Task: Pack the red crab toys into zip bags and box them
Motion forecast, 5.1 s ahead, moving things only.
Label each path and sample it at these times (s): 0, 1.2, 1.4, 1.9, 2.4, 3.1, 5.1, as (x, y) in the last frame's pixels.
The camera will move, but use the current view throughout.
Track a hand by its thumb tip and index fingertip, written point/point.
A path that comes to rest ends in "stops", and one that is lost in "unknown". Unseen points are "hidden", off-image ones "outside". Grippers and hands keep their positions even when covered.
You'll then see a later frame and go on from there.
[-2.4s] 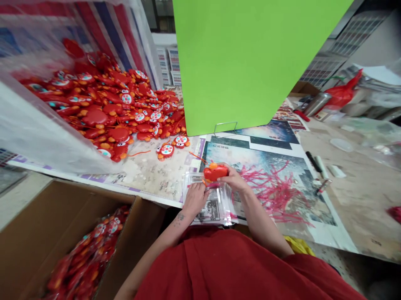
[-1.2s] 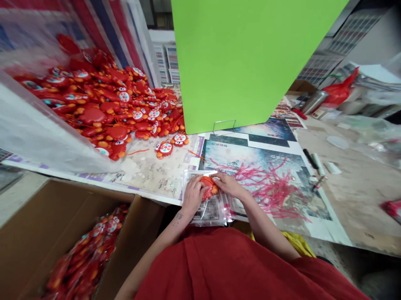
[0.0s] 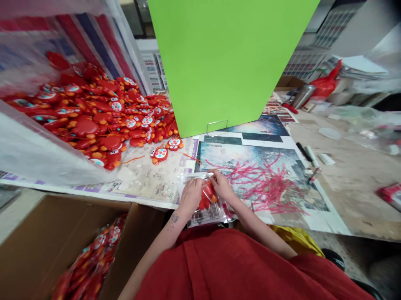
red crab toy: (207, 196) (207, 203) (208, 206) (209, 204) (208, 197) (208, 197) hidden
thin pink seal strip: hidden hidden hidden (206, 176) (234, 173) hidden hidden
left hand: (205, 185)/(205, 186) (196, 186)/(197, 185) (198, 187)/(201, 183) (200, 187)/(202, 184) (196, 186)/(197, 185) stops
right hand: (212, 178)/(207, 172) (204, 179)/(199, 173) (198, 184)/(191, 178) (212, 172)/(210, 167) (244, 165)/(241, 159) (212, 181)/(211, 181) (181, 180)/(175, 174)

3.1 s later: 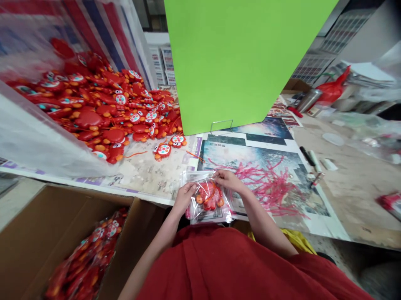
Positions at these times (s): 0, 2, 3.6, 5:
red crab toy: (163, 150) (163, 150) (160, 157) (223, 181)
left hand: (198, 185)/(199, 186) (198, 186)/(198, 184) (198, 189)/(200, 189) (207, 191)/(207, 183)
right hand: (215, 180)/(214, 180) (187, 177)/(180, 171) (161, 165)/(156, 154) (225, 173)/(220, 171)

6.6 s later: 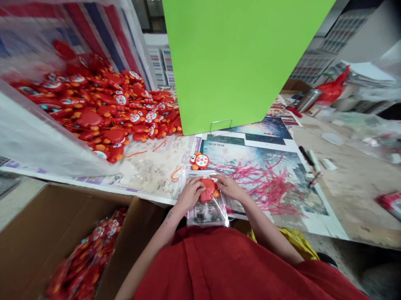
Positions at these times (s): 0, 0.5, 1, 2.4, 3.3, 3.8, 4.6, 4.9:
red crab toy: (208, 189) (204, 202) (206, 198) (208, 200) (209, 202) (208, 197) (207, 194) (207, 194)
thin pink seal strip: hidden hidden hidden hidden (201, 178) (258, 165) hidden hidden
left hand: (203, 188)/(204, 189) (192, 181)/(188, 174) (197, 185)/(197, 183) (199, 187)/(202, 179) (200, 188)/(203, 180) (196, 184)/(196, 181) (194, 184)/(195, 181) (193, 186)/(194, 184)
right hand: (218, 183)/(209, 176) (213, 177)/(206, 172) (207, 178)/(201, 173) (204, 176)/(200, 170) (203, 177)/(201, 171) (268, 162)/(270, 158) (218, 179)/(216, 178) (219, 178)/(216, 178)

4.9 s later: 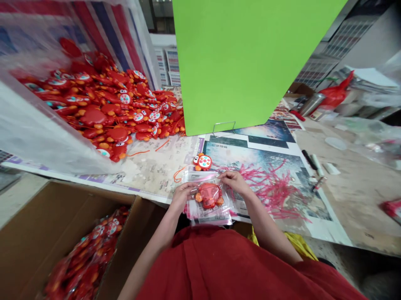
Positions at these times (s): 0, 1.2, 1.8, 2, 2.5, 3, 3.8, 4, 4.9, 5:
red crab toy: (209, 195) (207, 196) (231, 157) (223, 162) hidden hidden hidden hidden hidden hidden
red crab toy: (203, 162) (203, 162) (203, 162) (203, 162) (203, 162) (202, 161) (230, 173) (227, 177) (210, 188) (211, 186)
clear plastic bag: (210, 197) (208, 198) (231, 157) (223, 162) hidden hidden hidden hidden hidden hidden
left hand: (196, 187)/(197, 185) (195, 184)/(195, 181) (196, 184)/(195, 183) (197, 185)/(196, 184) (194, 186)/(198, 188) (207, 190)/(205, 185) (206, 185)/(205, 183) (207, 185)/(204, 175) (208, 186)/(207, 186) (207, 184)/(207, 185)
right hand: (222, 180)/(219, 179) (213, 183)/(215, 185) (245, 156)/(241, 158) (230, 158)/(227, 158) (170, 184)/(162, 165) (205, 167)/(202, 156) (231, 181)/(228, 171) (230, 185)/(226, 175) (205, 175)/(204, 181) (214, 169)/(213, 173)

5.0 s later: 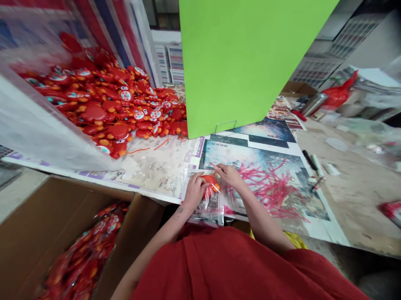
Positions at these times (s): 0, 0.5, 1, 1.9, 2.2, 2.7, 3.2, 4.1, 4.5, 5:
red crab toy: (210, 184) (208, 201) (208, 197) (207, 199) (207, 199) (207, 198) (207, 198) (206, 200) (206, 199) (205, 202)
left hand: (206, 183)/(206, 183) (207, 182)/(208, 184) (199, 180)/(200, 181) (197, 180)/(200, 179) (197, 180)/(200, 179) (197, 180)/(199, 179) (197, 179)/(200, 179) (201, 186)/(200, 180) stops
right hand: (213, 168)/(213, 171) (216, 178)/(211, 171) (216, 174)/(211, 168) (202, 179)/(200, 184) (202, 175)/(202, 183) (205, 174)/(205, 177) (204, 181)/(204, 182) (210, 185)/(194, 183) (202, 179)/(198, 179) (193, 183)/(187, 178)

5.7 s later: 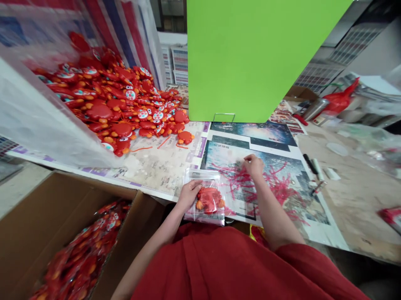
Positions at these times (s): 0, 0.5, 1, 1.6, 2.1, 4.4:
thin pink seal strip: (233, 167) (218, 175) (229, 170) hidden hidden hidden
left hand: (203, 186)/(203, 183) (203, 186)/(202, 185) (203, 185)/(202, 185) (202, 185)/(203, 183) (199, 187)/(201, 189) (176, 199)/(172, 186)
right hand: (245, 162)/(244, 160) (216, 176)/(217, 179) (235, 167)/(233, 168) (220, 181)/(215, 179) (224, 179)/(221, 181) (205, 179)/(203, 178)

